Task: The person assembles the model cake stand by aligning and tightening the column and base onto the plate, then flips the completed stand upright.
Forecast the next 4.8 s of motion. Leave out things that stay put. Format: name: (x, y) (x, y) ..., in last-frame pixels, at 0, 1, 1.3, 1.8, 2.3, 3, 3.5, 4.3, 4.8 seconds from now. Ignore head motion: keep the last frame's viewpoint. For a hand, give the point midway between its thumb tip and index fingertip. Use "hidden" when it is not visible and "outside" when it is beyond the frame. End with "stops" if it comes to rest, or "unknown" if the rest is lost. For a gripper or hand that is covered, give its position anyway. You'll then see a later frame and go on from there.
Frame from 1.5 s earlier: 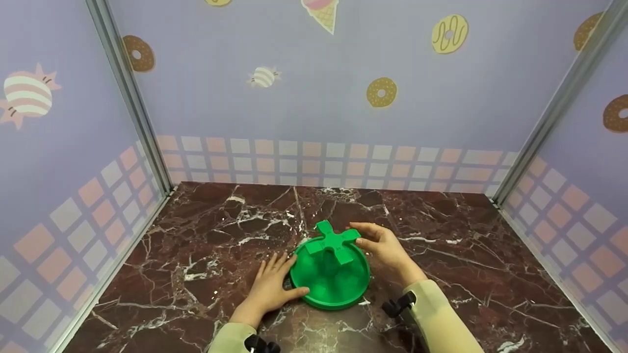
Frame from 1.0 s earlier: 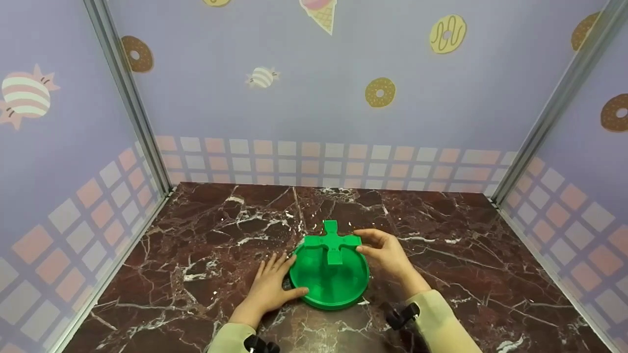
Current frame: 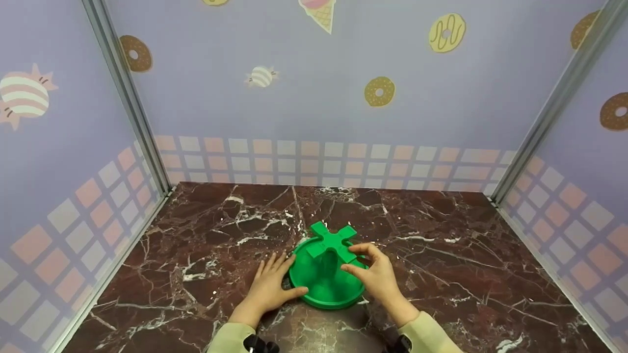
right hand: (341, 254) (351, 227) (349, 229) (352, 236) (351, 247) (342, 257) (357, 232) (348, 231) (350, 242)

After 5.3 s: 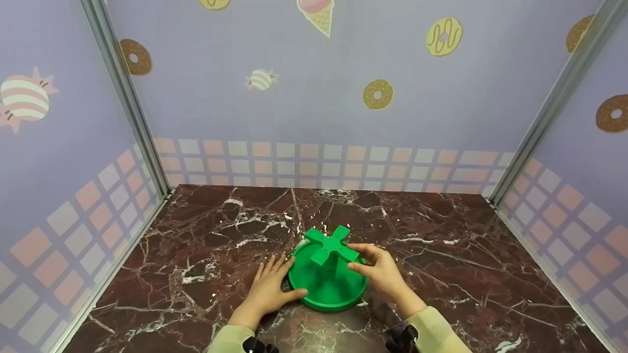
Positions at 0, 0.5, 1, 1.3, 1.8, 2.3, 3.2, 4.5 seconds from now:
right hand: (344, 251) (337, 255) (329, 259) (334, 257) (351, 234) (346, 241) (339, 254) (342, 243)

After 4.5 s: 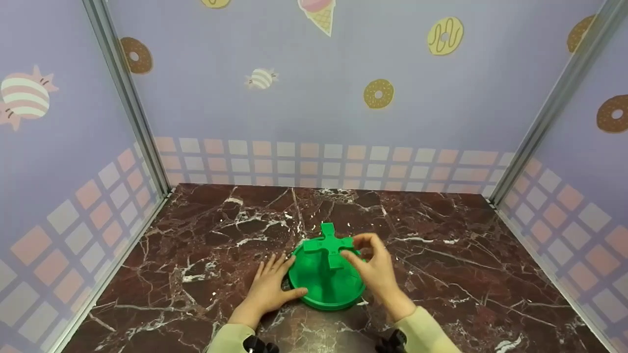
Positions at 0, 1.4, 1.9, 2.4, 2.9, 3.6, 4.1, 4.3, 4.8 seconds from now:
right hand: (343, 242) (345, 250) (339, 257) (335, 260) (351, 230) (344, 233) stops

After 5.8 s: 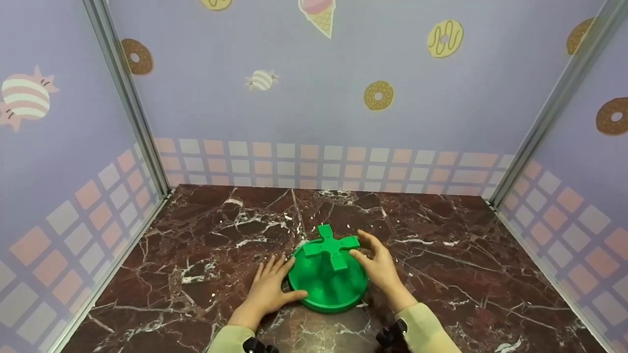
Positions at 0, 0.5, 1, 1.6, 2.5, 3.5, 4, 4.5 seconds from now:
green cross-shaped base with column: (332, 246) (332, 246) (331, 246) (325, 236) (329, 205) (328, 253) (327, 279) (322, 281)
round green plate: (328, 278) (328, 278) (328, 278) (329, 272) (331, 246) (336, 238) (334, 239) (332, 244)
left hand: (298, 271) (297, 269) (295, 275) (296, 271) (290, 244) (292, 235) (293, 239) (291, 243)
right hand: (350, 236) (358, 267) (356, 273) (358, 265) (364, 240) (371, 243) (366, 249) (359, 256)

